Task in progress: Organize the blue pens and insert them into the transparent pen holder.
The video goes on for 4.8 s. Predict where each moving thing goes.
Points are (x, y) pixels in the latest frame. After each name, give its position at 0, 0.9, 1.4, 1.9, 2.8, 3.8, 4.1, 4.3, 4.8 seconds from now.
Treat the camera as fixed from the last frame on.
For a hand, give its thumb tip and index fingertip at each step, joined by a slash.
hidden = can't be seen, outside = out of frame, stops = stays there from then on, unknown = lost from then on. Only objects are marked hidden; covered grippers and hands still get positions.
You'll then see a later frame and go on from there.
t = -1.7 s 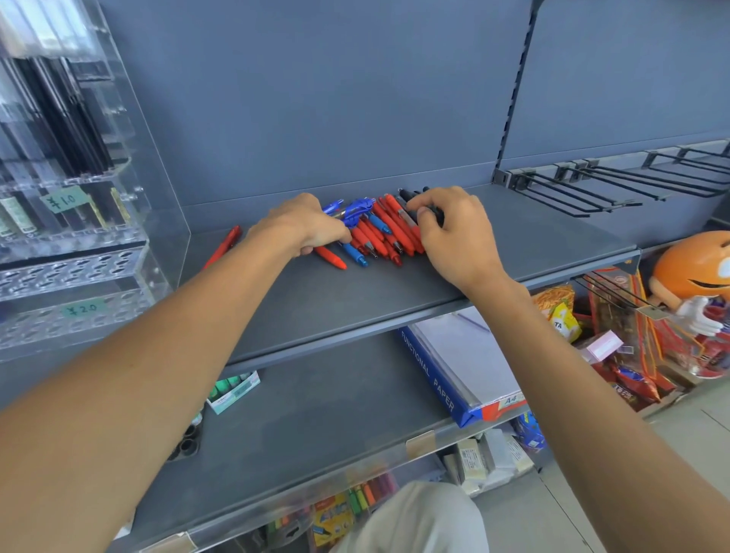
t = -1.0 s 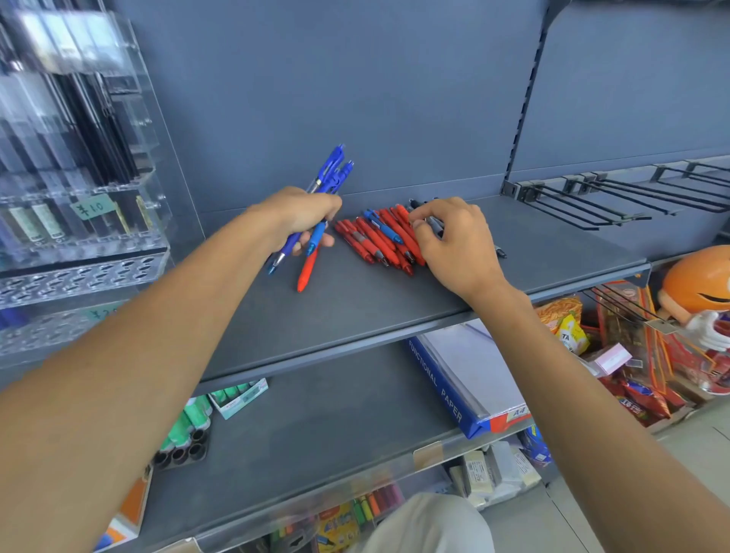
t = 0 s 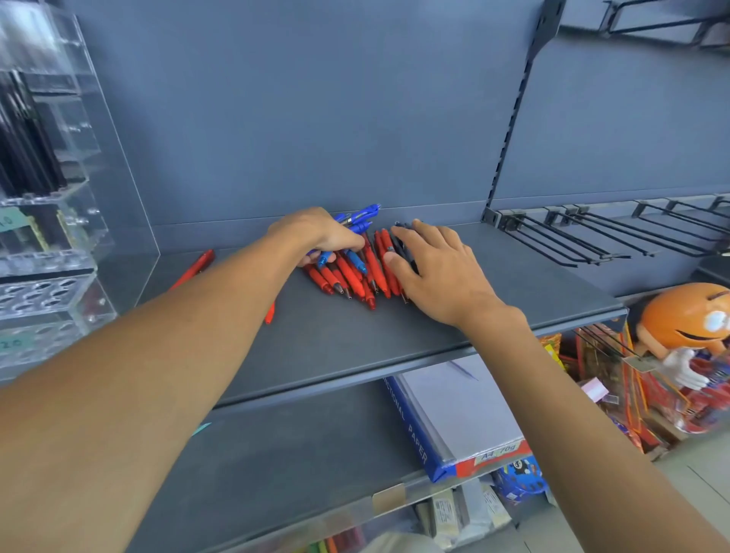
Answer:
bunch of blue pens: (340, 230) (228, 219) (165, 229) (163, 264) outside outside outside outside outside
left hand: (351, 250)/(333, 251) (257, 223)/(271, 222) (209, 230)/(201, 227) (206, 270)/(201, 274) outside outside outside outside outside
right hand: (389, 251)/(393, 225) (328, 239)/(333, 229) (265, 230)/(269, 221) (231, 240)/(237, 233) outside outside outside outside outside

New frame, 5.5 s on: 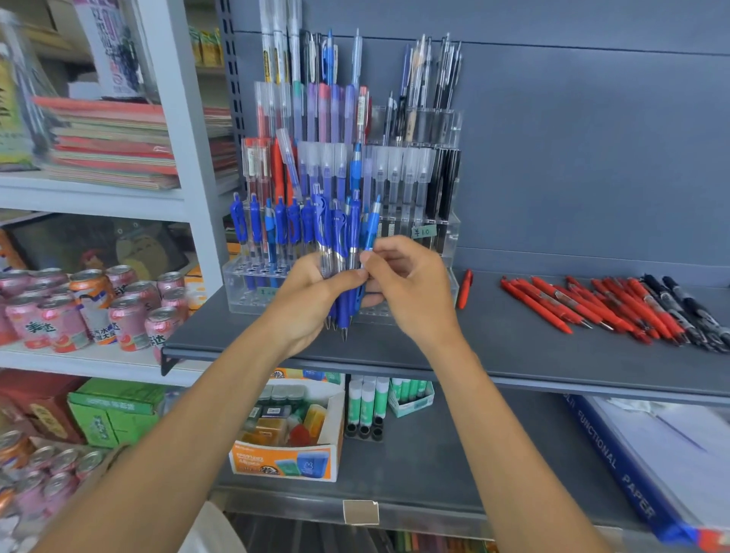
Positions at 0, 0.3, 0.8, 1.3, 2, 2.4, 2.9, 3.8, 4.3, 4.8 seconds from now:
bunch of blue pens: (340, 265) (335, 259) (325, 255) (312, 252) (320, 258) (348, 282) (339, 281) (319, 263) (333, 265) (330, 267)
light blue pen: (368, 251) (377, 252) (393, 242) (409, 208) (374, 242) stops
dark blue pen: hidden hidden hidden hidden hidden (360, 279) (402, 252) (406, 228) (390, 246) (389, 245)
left hand: (365, 275)/(373, 265) (359, 270)/(361, 259) (349, 258)/(349, 253) (336, 255)/(338, 246) (337, 257)/(348, 251) (371, 282)/(375, 303) (359, 279)/(365, 281) (338, 281)/(343, 268) (343, 272)/(359, 260) (341, 273)/(358, 260)
right hand: (364, 255)/(363, 253) (378, 255)/(374, 263) (391, 238)/(384, 240) (407, 206)/(410, 203) (374, 252)/(381, 250) (361, 258)/(366, 272) (405, 237)/(403, 251) (403, 220)/(409, 230) (386, 250)/(390, 253) (387, 244)/(394, 256)

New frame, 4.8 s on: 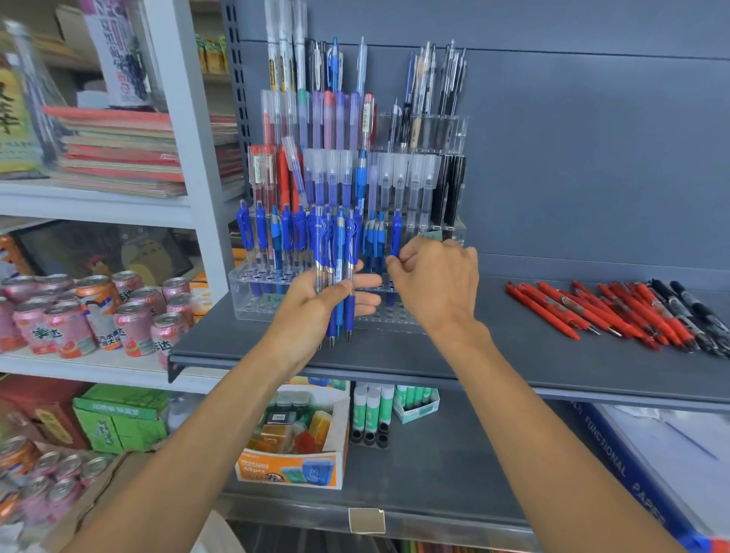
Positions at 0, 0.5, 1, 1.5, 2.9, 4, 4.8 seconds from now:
bunch of blue pens: (336, 274) (336, 275) (361, 274) (364, 278) (347, 260) (371, 278) (368, 257)
dark blue pen: hidden hidden (381, 271) (424, 259) (409, 250) stops
light blue pen: hidden hidden (367, 275) (376, 276) (363, 257) (433, 270) (446, 225)
left hand: (347, 279)/(364, 267) (347, 281)/(364, 268) (376, 280)/(387, 276) (381, 289)/(399, 280) (360, 270)/(370, 267) (390, 290)/(402, 289) (383, 271)/(378, 290)
right hand: (393, 250)/(400, 262) (392, 250)/(398, 258) (399, 266)/(396, 274) (419, 258)/(419, 268) (401, 258)/(410, 267) (433, 264)/(433, 271) (441, 223)/(446, 227)

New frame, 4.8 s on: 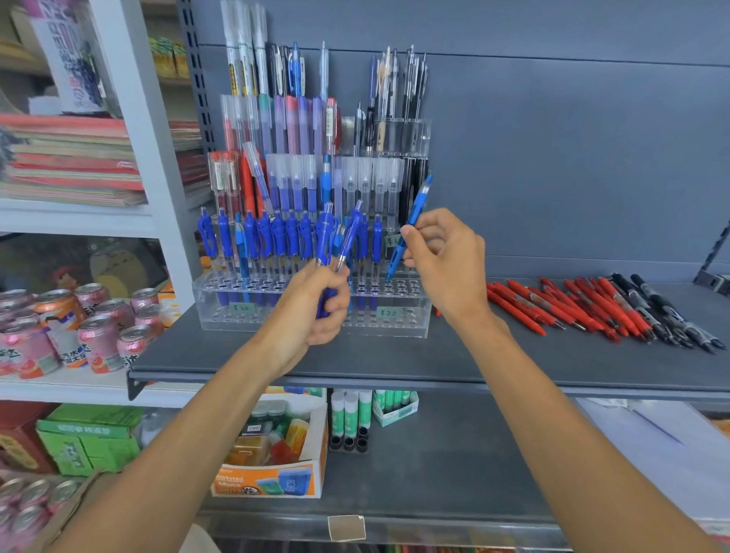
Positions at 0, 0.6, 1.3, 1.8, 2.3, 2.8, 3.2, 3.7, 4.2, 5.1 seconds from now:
bunch of blue pens: (332, 262) (328, 264) (326, 268) (350, 274) hidden hidden hidden hidden hidden hidden
light blue pen: (409, 227) (391, 250) stops
dark blue pen: hidden hidden (335, 259) (371, 257) (412, 224) (429, 221) (401, 253) stops
dark blue pen: hidden hidden hidden hidden (333, 282) (334, 255) (341, 265) (360, 270) (409, 262) (435, 230)
left hand: (347, 276)/(343, 295) (334, 268)/(353, 262) (324, 277)/(345, 271) (357, 281)/(368, 296) (342, 267)/(364, 271) (340, 262)/(362, 265) (336, 284)/(357, 291) (359, 286)/(381, 285) (393, 302)/(406, 308) (377, 320)/(395, 293)
right hand: (406, 225)/(410, 229) (389, 249)/(394, 255) (389, 257)/(392, 273) (360, 270)/(368, 277) (409, 230)/(407, 237) (425, 230)/(428, 235) (399, 267)/(403, 272) (410, 260)/(406, 271) (402, 276)/(403, 283) (431, 232)/(440, 243)

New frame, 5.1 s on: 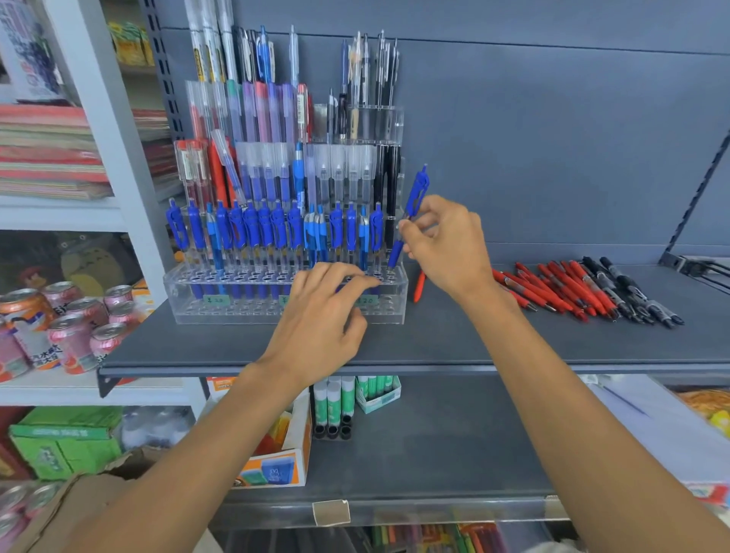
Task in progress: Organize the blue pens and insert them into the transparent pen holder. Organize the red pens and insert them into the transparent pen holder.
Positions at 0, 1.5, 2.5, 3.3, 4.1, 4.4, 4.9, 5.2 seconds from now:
dark blue pen: (408, 217) (392, 245) stops
bunch of red pens: (530, 288) (530, 288) (551, 279) (554, 285) (526, 268) (514, 269) (502, 254) (504, 230)
left hand: (353, 308)/(371, 281) (467, 301)/(461, 273) (572, 283)/(528, 281) (568, 284)/(538, 279) (512, 288)/(512, 254) (491, 291)/(479, 254) (494, 274)/(486, 252) (509, 243)/(496, 220)
right hand: (404, 219)/(414, 229) (555, 306)/(559, 275) (584, 280)/(586, 262) (619, 269)/(604, 270) (600, 267)/(584, 271) (586, 264)/(569, 273) (570, 266)/(559, 273) (560, 263)/(544, 271)

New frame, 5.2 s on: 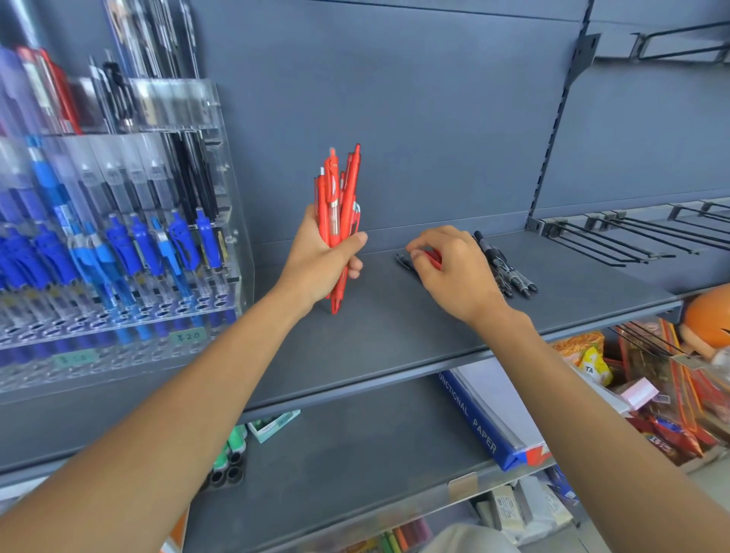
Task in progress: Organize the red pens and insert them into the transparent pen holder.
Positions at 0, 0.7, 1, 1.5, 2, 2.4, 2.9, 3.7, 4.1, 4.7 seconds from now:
bunch of red pens: (339, 226) (335, 237) (324, 243) (283, 259) (81, 333) outside outside outside outside outside
left hand: (364, 236)/(348, 211) (360, 264)/(349, 245) (346, 259)/(341, 256) (325, 279)/(323, 280) (184, 325)/(184, 347) outside outside outside outside outside
right hand: (420, 250)/(408, 259) (399, 253)/(388, 255) (395, 255)/(387, 252) (361, 258)/(360, 234) (242, 262)/(236, 266) outside/(4, 348) outside outside outside outside

